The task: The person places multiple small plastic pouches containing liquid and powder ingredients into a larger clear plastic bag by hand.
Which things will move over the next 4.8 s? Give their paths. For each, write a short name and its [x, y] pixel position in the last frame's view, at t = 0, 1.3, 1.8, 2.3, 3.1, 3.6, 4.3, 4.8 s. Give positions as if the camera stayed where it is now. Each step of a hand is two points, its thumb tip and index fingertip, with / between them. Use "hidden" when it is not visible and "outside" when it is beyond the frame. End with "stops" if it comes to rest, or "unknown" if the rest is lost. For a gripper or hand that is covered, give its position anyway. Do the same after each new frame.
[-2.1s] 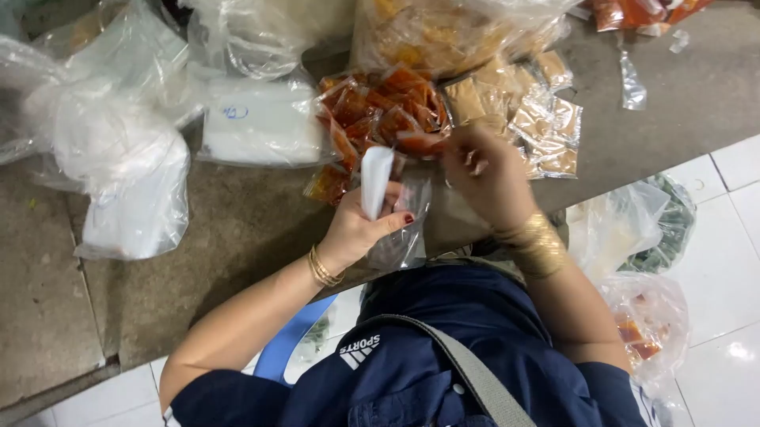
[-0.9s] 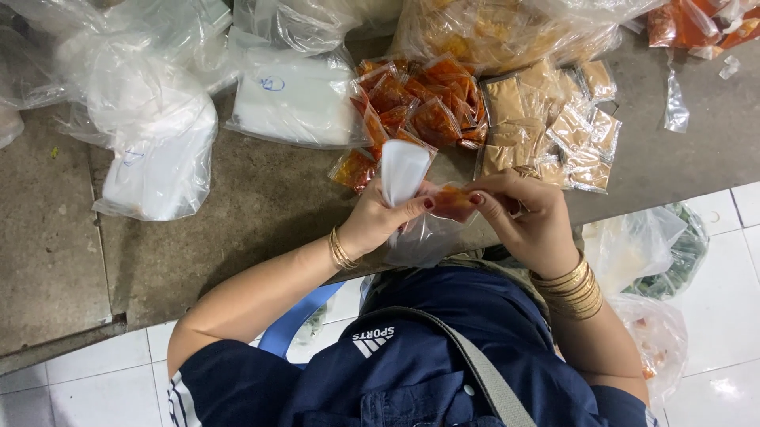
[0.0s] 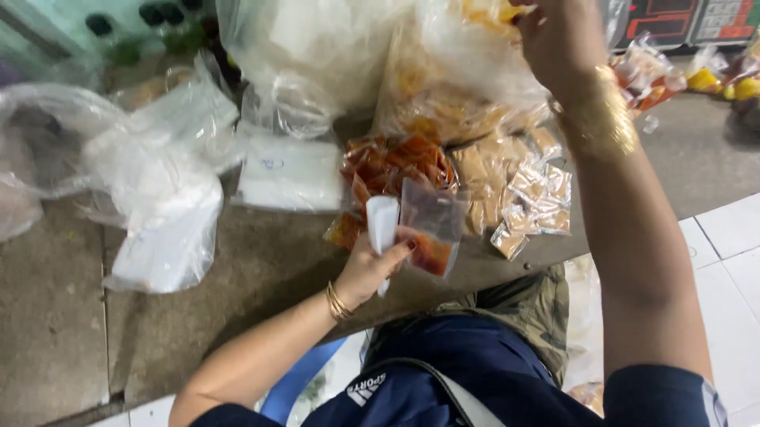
yellow oil pouch: hidden [513, 19] [506, 104] [466, 183] [466, 196] [465, 200] [447, 224] [449, 225]
right hand: [534, 5]/outside [521, 43]/[517, 26] [547, 85]/[543, 85] [492, 175]/[490, 166] [488, 185]/[491, 176] [484, 188]/[482, 188] [467, 215]/[452, 215] [471, 208]/[460, 201]

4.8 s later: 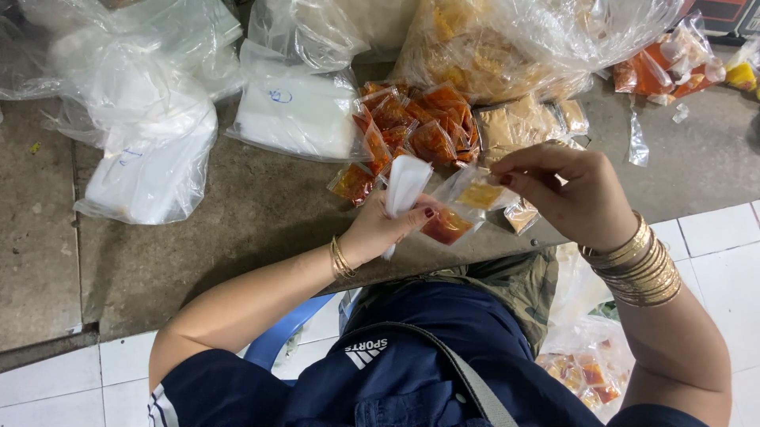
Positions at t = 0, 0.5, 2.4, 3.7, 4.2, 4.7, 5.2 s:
folded bundle of small clear bags: [406, 186] [420, 203] [391, 182] [401, 198] [398, 189] [409, 194] [412, 199]
small clear plastic bag: [458, 206] [462, 229] [461, 199] [462, 238] [449, 197] [462, 208] [465, 214]
red sauce pouch: [445, 225] [444, 244] [430, 211] [432, 241] [435, 216] [444, 227] [445, 233]
yellow oil pouch: [480, 193] [496, 221] [495, 218] [435, 236] [441, 212] [450, 224] [450, 230]
tan powder pouch: hidden hidden hidden hidden [562, 200] [567, 185] [519, 190]
left hand: [432, 213]/[439, 210] [437, 230]/[447, 226] [418, 214]/[418, 203] [422, 227]/[424, 228] [428, 219]/[433, 208] [441, 221]/[444, 211] [436, 229]/[442, 218]
right hand: [507, 178]/[497, 169] [496, 202]/[481, 199] [509, 201]/[512, 190] [505, 237]/[488, 219] [567, 221]/[577, 208] [581, 185]/[575, 181] [561, 184]/[551, 177]

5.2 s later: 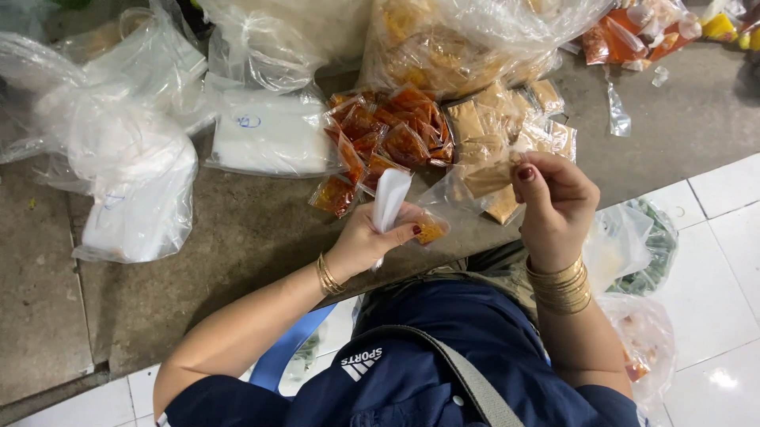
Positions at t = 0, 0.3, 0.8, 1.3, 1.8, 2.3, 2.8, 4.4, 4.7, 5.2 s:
folded bundle of small clear bags: [388, 200] [385, 200] [386, 199] [380, 193] [386, 211] [397, 228] [367, 216] [371, 224] [436, 279] [426, 254]
small clear plastic bag: [442, 208] [443, 207] [438, 212] [510, 204] [687, 380] hidden hidden hidden hidden hidden
yellow oil pouch: [430, 225] [428, 226] [427, 235] [489, 214] hidden hidden hidden hidden hidden hidden
tan powder pouch: [487, 178] [488, 183] [440, 211] [499, 202] hidden hidden hidden hidden hidden hidden
small clear plastic bag: hidden hidden hidden hidden hidden hidden hidden hidden [466, 308] [446, 282]
left hand: [416, 226]/[420, 214] [417, 224]/[421, 212] [414, 228]/[417, 212] [411, 229]/[419, 203] [400, 211]/[396, 213] [438, 233]/[423, 232] [381, 201]/[393, 214] [404, 238]/[404, 232] [437, 295]/[441, 281] [441, 284]/[437, 271]
right hand: [524, 166]/[516, 161] [521, 170]/[521, 155] [452, 206]/[452, 200] [538, 217]/[529, 215] [710, 389]/[704, 388] [574, 271]/[577, 255] [469, 250]/[469, 246] [477, 241]/[480, 233] [448, 196]/[448, 190] [395, 200]/[402, 158]

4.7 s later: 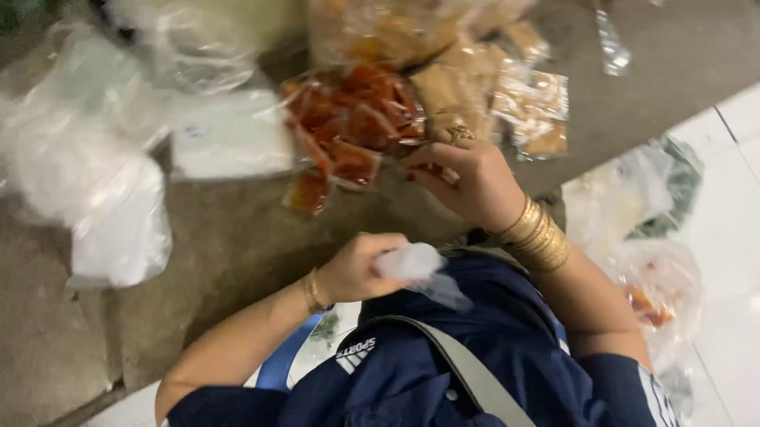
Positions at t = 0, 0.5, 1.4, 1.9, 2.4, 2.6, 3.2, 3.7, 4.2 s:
folded bundle of small clear bags: [408, 262] [393, 240] [346, 195] [352, 197] [349, 201] [331, 190] stops
small clear plastic bag: [442, 288] [417, 266] [383, 227] [376, 233] [385, 241] [379, 233] [378, 226] [388, 175] [401, 173]
red sauce pouch: hidden [356, 159] [422, 176] [411, 179] [384, 210] [376, 196] [378, 215] [382, 204] [378, 198]
left hand: [411, 278]/[413, 265] [410, 269]/[408, 255] [378, 216]/[373, 209] [381, 218]/[377, 209] [379, 220]/[383, 220] [369, 207]/[373, 210] [361, 203]/[375, 200] [361, 209]/[371, 202] [370, 199]/[367, 190]
right hand: [406, 177]/[405, 171] [366, 182]/[366, 137] [434, 185]/[435, 177] [420, 188]/[422, 179] [396, 202]/[395, 205] [389, 207]/[398, 187] [379, 208]/[394, 205] [414, 142]/[417, 143] [443, 175]/[446, 147]

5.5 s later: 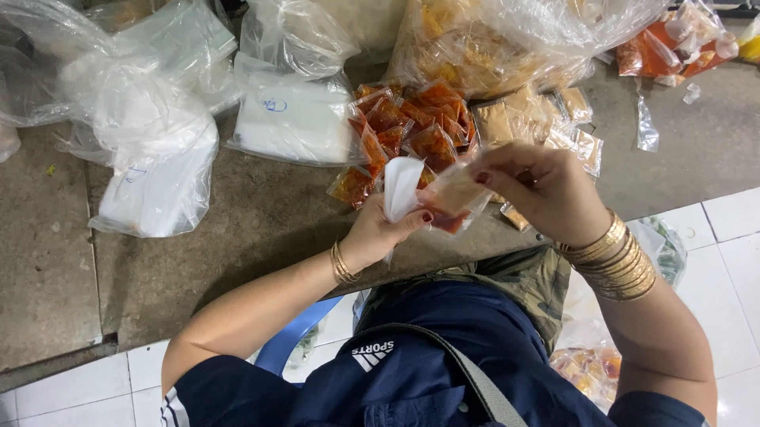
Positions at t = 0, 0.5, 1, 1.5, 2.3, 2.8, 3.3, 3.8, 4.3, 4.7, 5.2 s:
small clear plastic bag: [455, 199] [461, 189] [463, 195] [463, 195] [460, 186] [459, 192] [471, 194] [459, 201] [460, 198] [454, 197] [455, 201]
tan powder pouch: [456, 191] [445, 205] [449, 211] [451, 210] [449, 208] [450, 213] [453, 212] [451, 211] stops
yellow oil pouch: hidden hidden hidden hidden hidden [640, 138] [590, 150] [512, 169] [497, 185] [479, 185] [461, 203]
bunch of yellow oil pouches: hidden hidden hidden outside [614, 106] [610, 130] stops
right hand: [479, 178]/[476, 172] outside/[596, 30] outside outside [608, 125]/[633, 77] [627, 155]/[638, 123] [669, 128]/[665, 121] [535, 153]/[539, 141] [508, 172]/[511, 161] [488, 196]/[498, 169] [492, 190]/[483, 188]

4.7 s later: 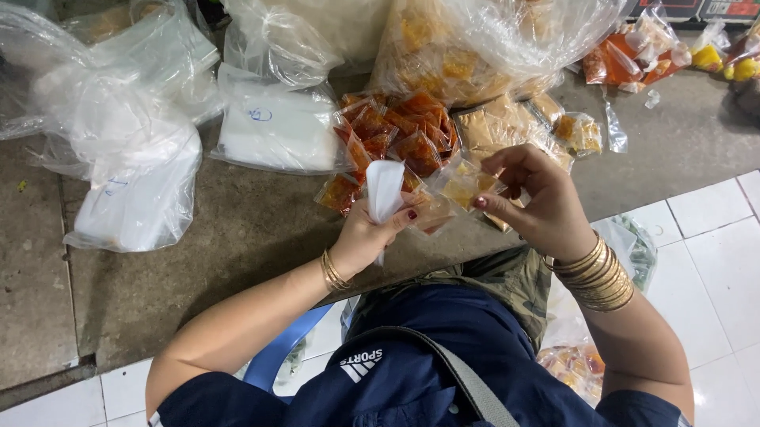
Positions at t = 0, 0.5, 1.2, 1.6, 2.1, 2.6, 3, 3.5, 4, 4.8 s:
folded bundle of small clear bags: [384, 191] [385, 193] [398, 188] [407, 213] [394, 206] [392, 203] [403, 210] [407, 206] [401, 194] [385, 191]
small clear plastic bag: [442, 199] [443, 204] [616, 241] [660, 371] hidden hidden hidden hidden hidden hidden
tan powder pouch: [435, 211] [434, 212] [611, 245] hidden hidden hidden hidden hidden hidden hidden
yellow oil pouch: [465, 187] [449, 205] hidden hidden hidden hidden hidden hidden hidden hidden
large clear bag of mixed packets: [571, 368] [571, 368] [571, 368] [571, 368] [609, 372] [654, 378] [654, 392] [644, 344] stops
small clear plastic bag: hidden hidden hidden hidden hidden hidden hidden [426, 192] [433, 211] [428, 222]
left hand: [416, 213]/[415, 212] [415, 215]/[422, 205] [417, 208]/[432, 193] [417, 206]/[414, 210] [399, 202]/[408, 197] [399, 197]/[405, 195] [415, 206]/[415, 208] [425, 212]/[429, 213] [425, 201]/[433, 209] [428, 213]/[422, 205]
right hand: [476, 197]/[483, 171] [480, 190]/[471, 189] [657, 261]/[657, 260] [690, 374]/[680, 375] [604, 395]/[608, 419] outside outside [693, 302]/[684, 305] [454, 207]/[452, 184] [455, 151]/[453, 141]

